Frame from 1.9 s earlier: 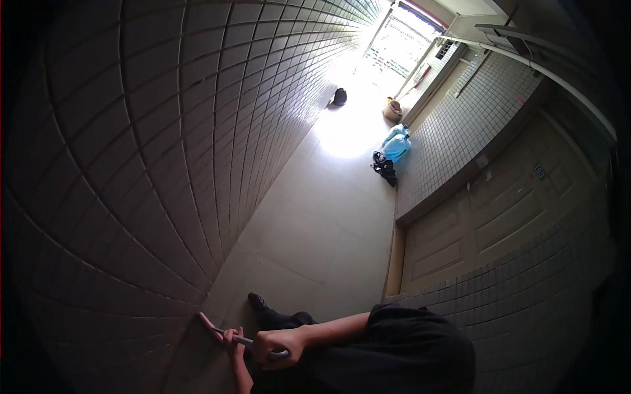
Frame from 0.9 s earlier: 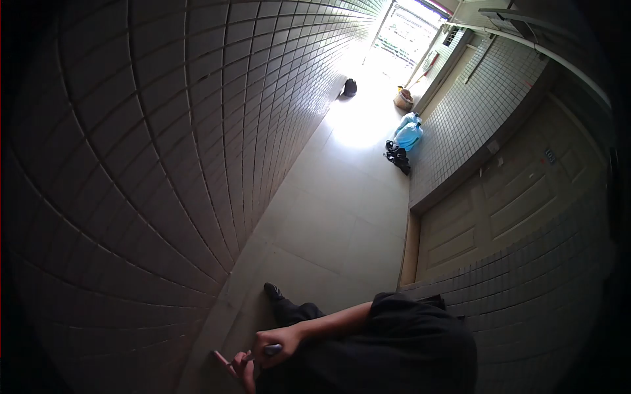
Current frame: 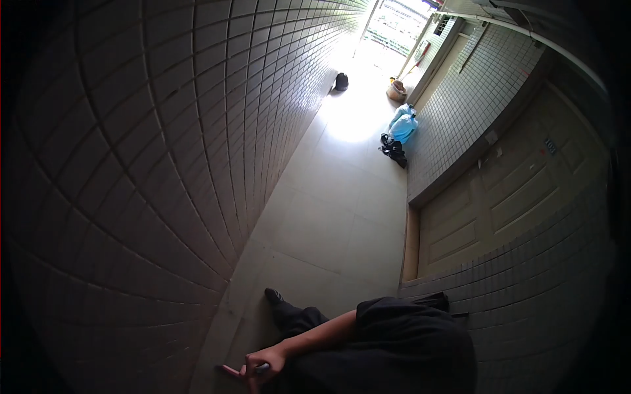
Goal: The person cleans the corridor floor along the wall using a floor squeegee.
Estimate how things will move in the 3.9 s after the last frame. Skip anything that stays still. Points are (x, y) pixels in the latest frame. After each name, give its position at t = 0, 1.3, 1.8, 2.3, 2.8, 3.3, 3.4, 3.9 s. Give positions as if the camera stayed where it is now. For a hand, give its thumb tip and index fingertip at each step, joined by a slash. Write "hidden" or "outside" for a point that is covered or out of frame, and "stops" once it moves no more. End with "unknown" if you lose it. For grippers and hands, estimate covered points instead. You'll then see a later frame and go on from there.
pink floor squeegee with gray handle: (239, 372) (251, 298) (258, 317) (260, 331) (257, 350) (254, 332) (255, 322) (265, 282)
left hand: (249, 355)/(245, 352) (249, 310)/(248, 310) (252, 312)/(254, 312) (263, 320)/(249, 315) (260, 294)/(249, 288) (262, 279)/(253, 274) (264, 276)/(254, 272) (272, 264)/(265, 261)
right hand: (262, 385)/(260, 386) (302, 288)/(295, 290) (303, 324)/(309, 323) (310, 382)/(314, 371) (296, 335)/(304, 333) (279, 316)/(287, 316) (283, 309)/(291, 310) (287, 286)/(293, 287)

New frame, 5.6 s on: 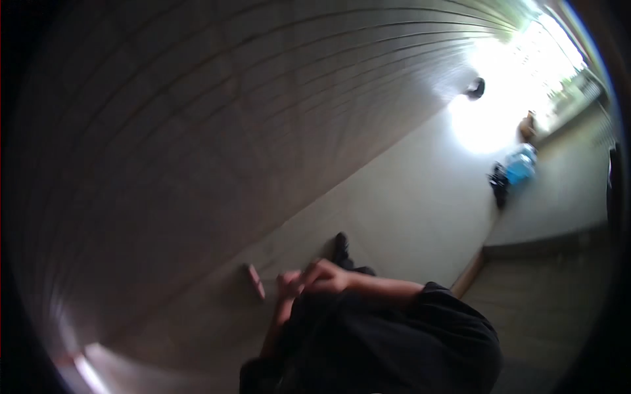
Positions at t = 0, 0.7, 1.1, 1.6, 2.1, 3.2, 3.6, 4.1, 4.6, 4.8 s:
pink floor squeegee with gray handle: (271, 283) (279, 240) (270, 250) (262, 261) (277, 257) (268, 269) (239, 303) (246, 303) (272, 269) (290, 243)
left hand: (304, 277)/(297, 283) (329, 234)/(319, 243) (323, 248)/(312, 257) (298, 265)/(287, 268) (322, 256)/(310, 262) (335, 265)/(324, 275) (297, 288)/(290, 296) (293, 291)/(286, 300) (310, 266)/(303, 276) (323, 243)/(317, 255)
right hand: (310, 289)/(303, 290) (317, 253)/(331, 253) (323, 282)/(331, 274) (289, 277)/(295, 276) (329, 268)/(331, 265) (330, 312)/(340, 302) (291, 313)/(302, 309) (283, 315)/(291, 311) (312, 280)/(324, 273) (334, 254)/(344, 246)

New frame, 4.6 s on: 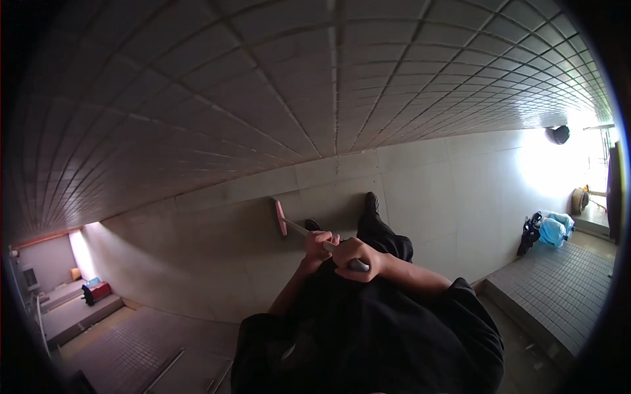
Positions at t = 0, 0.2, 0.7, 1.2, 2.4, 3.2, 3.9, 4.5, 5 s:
pink floor squeegee with gray handle: (300, 230) (332, 212) (396, 191) (399, 226) (349, 262) (432, 220) (431, 221) (393, 224) (428, 208)
left hand: (339, 236)/(327, 243) (364, 220)/(351, 229) (414, 206)/(403, 216) (416, 252)/(402, 259) (376, 267)/(364, 275) (425, 235)/(418, 243) (419, 238)/(416, 246) (399, 232)/(389, 240) (435, 222)/(424, 225)
right hand: (339, 271)/(354, 268) (375, 256)/(390, 252) (441, 255)/(454, 249) (427, 336)/(439, 323) (386, 327)/(398, 319) (446, 311)/(447, 300) (449, 326)/(449, 318) (435, 289)/(443, 283) (457, 262)/(465, 261)

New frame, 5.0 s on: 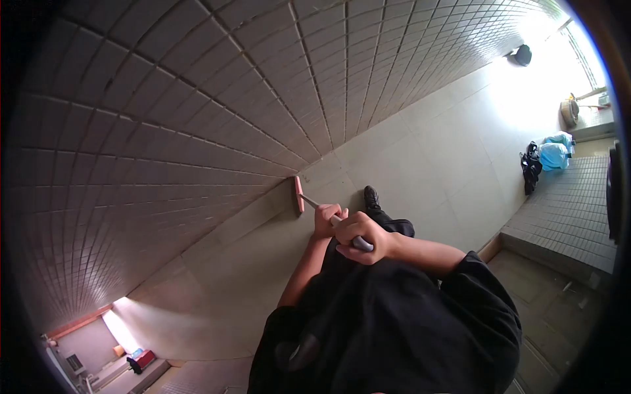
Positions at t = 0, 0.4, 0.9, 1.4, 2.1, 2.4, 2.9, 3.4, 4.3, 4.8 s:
pink floor squeegee with gray handle: (312, 202) (330, 194) (337, 203) (308, 240) (299, 249) (302, 252) (310, 236) (344, 172) (396, 161) (342, 262)
left hand: (348, 210)/(336, 216) (364, 206)/(351, 212) (376, 220)/(362, 224) (352, 257)/(337, 261) (338, 256)/(327, 261) (343, 253)/(332, 256) (344, 239)/(335, 244) (376, 183)/(364, 191) (430, 190)/(421, 194) (389, 258)/(379, 265)
right hand: (343, 250)/(356, 246) (357, 248)/(373, 244) (373, 275)/(392, 269) (342, 309)/(362, 302) (329, 287)/(344, 281) (337, 283)/(351, 276) (340, 278)/(355, 268) (390, 198)/(405, 191) (460, 210)/(474, 204) (403, 304)/(419, 295)

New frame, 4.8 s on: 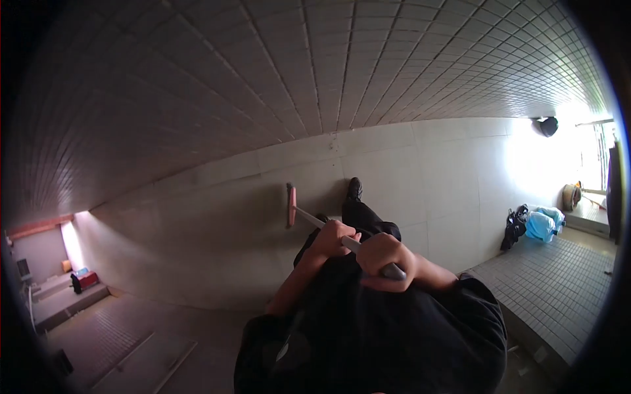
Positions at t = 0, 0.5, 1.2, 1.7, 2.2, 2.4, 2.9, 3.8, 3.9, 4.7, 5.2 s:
pink floor squeegee with gray handle: (313, 219) (275, 265) (265, 257) (325, 208) (411, 136) (424, 130) (419, 135) (402, 180) (401, 176) (390, 138) (402, 146)
left hand: (359, 238)/(346, 242) (322, 271)/(309, 274) (310, 246)/(302, 247) (360, 206)/(352, 209) (427, 158)/(417, 165) (429, 156)/(422, 165) (420, 168)/(413, 176) (400, 212)/(392, 213) (408, 203)/(400, 205) (393, 155)/(386, 169) (407, 182)/(396, 195)
right hand: (365, 279)/(384, 275) (302, 314)/(317, 311) (279, 280)/(286, 280) (378, 216)/(381, 216) (467, 168)/(473, 166) (481, 180)/(486, 170) (473, 232)/(475, 215) (442, 279)/(432, 255) (439, 275)/(428, 252) (416, 229)/(413, 216) (441, 277)/(440, 260)

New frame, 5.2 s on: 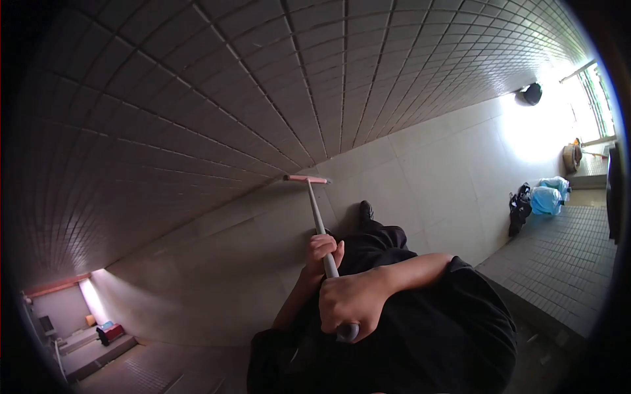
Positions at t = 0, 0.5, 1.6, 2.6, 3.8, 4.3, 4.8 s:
pink floor squeegee with gray handle: (317, 215) (288, 214) (319, 189) (357, 185) (248, 239) (266, 227) (338, 178)
left hand: (340, 238)/(330, 252) (311, 217)/(301, 226) (332, 186)/(327, 191) (385, 204)/(371, 207) (290, 246)/(280, 251) (301, 232)/(292, 239) (365, 188)/(355, 199)
right hand: (349, 338)/(348, 324) (320, 251)/(319, 245) unknown

